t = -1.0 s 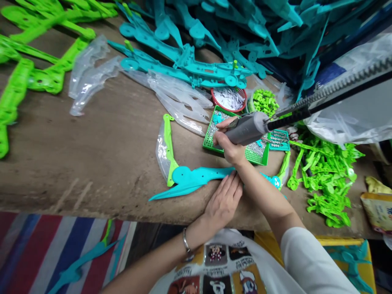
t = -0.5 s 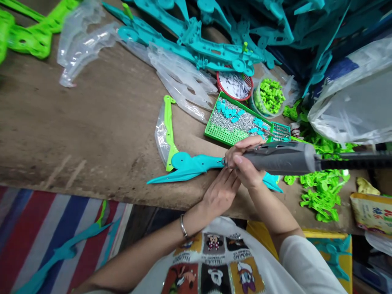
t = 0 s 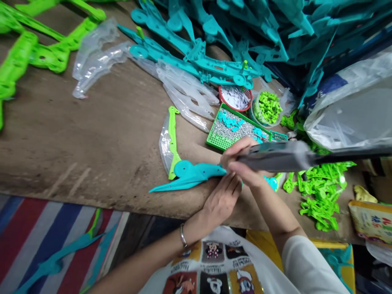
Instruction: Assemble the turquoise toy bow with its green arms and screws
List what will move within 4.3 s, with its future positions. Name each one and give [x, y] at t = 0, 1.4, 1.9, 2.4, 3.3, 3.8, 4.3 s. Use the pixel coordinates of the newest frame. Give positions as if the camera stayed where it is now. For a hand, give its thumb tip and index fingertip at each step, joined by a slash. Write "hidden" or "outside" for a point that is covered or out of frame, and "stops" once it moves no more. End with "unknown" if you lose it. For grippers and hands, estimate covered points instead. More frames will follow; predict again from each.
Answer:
grey electric screwdriver: [274, 158] [267, 124] hidden hidden [254, 118] [232, 159] [205, 152]
right hand: [227, 163]/[230, 150] [234, 121]/[237, 119] unknown

